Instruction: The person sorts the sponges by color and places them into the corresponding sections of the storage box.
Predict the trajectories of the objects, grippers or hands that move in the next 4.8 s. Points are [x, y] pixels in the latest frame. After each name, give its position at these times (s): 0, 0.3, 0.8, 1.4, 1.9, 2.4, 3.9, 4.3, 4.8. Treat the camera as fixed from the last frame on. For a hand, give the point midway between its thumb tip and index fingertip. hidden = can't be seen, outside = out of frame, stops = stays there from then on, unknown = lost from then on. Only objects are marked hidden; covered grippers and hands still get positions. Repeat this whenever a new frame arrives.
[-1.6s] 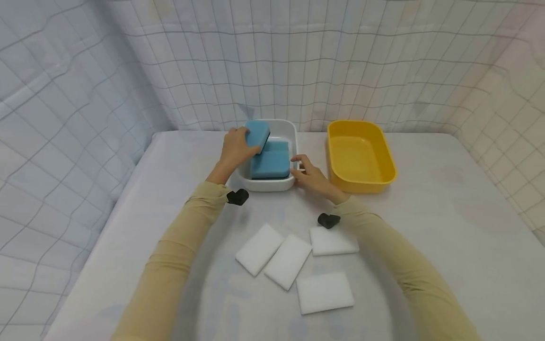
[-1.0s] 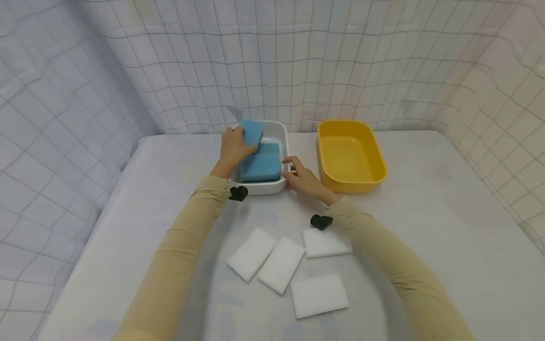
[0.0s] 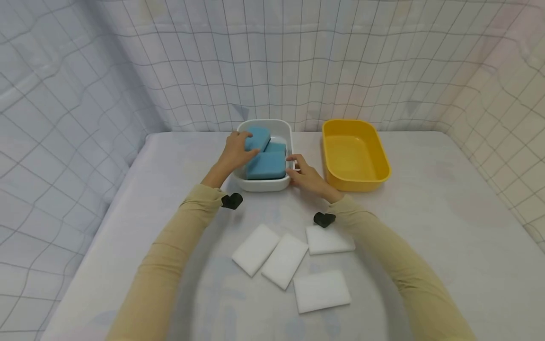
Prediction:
white sponge: [255, 250] [255, 250] [255, 250] [255, 250] [255, 250] [255, 250] [260, 248] [259, 247] [259, 239]
left hand: [247, 143] [246, 145] [245, 165] [247, 209] [246, 232] [248, 241] [251, 253] [248, 250] [247, 242]
right hand: [278, 165] [277, 165] [281, 164] [307, 167] [360, 162] [388, 167] [370, 167] stops

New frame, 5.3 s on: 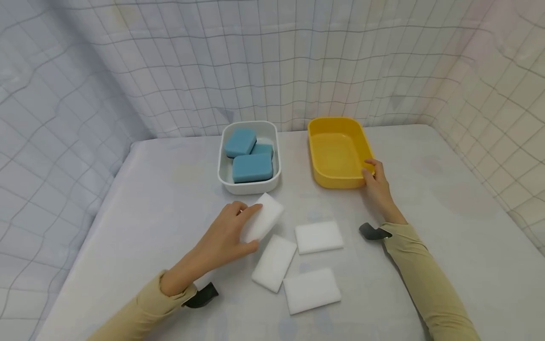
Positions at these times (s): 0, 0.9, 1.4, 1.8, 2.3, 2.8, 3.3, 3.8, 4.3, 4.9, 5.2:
white sponge: [262, 218] [282, 198] [297, 187] [306, 181] [314, 174] [325, 167] [331, 161] [340, 157] [342, 156] [339, 167] [339, 169]
left hand: [249, 222] [270, 201] [283, 190] [294, 185] [302, 179] [313, 171] [318, 165] [326, 162] stops

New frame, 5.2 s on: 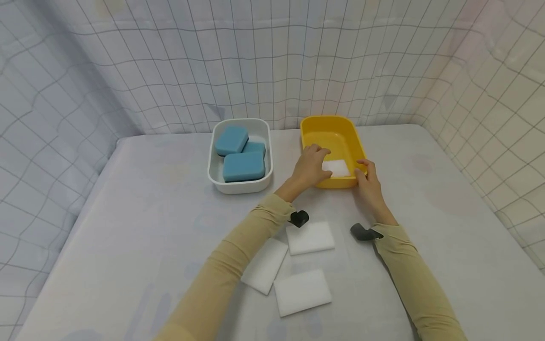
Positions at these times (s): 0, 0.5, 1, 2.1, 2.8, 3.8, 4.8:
left hand: [321, 162] [320, 161] [313, 168] [288, 202] [275, 228] [258, 262] [256, 265]

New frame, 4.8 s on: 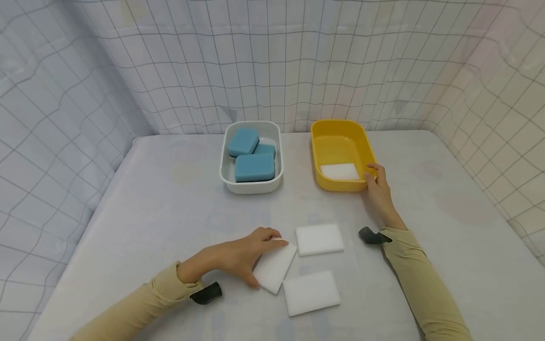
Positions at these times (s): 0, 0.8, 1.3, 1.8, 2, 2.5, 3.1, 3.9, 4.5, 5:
white sponge: [274, 266] [273, 263] [284, 242] [299, 217] [305, 209] [318, 188] [328, 173] [334, 164] [341, 160] [334, 165]
left hand: [266, 264] [265, 260] [275, 239] [291, 217] [298, 209] [310, 188] [319, 172] [324, 164] [329, 161] [329, 162]

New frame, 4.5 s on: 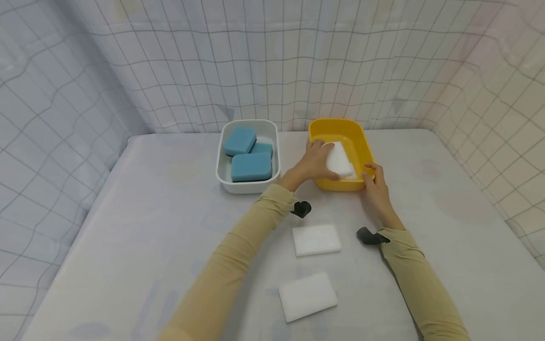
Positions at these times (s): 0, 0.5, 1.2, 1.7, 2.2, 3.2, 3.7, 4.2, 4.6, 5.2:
white sponge: [339, 159] [333, 164] [329, 165] stops
left hand: [327, 161] [328, 162] [323, 162] [315, 176] [303, 197] [297, 238] [295, 245] [297, 244] stops

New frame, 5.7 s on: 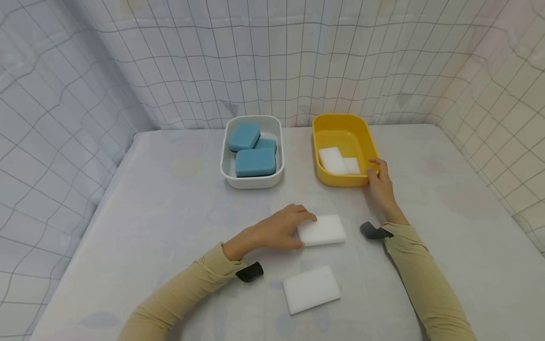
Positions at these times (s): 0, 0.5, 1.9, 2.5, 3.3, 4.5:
white sponge: [322, 230] [323, 218] [336, 167] [341, 158] stops
left hand: [301, 231] [302, 221] [317, 172] [323, 163] [327, 160] [329, 160]

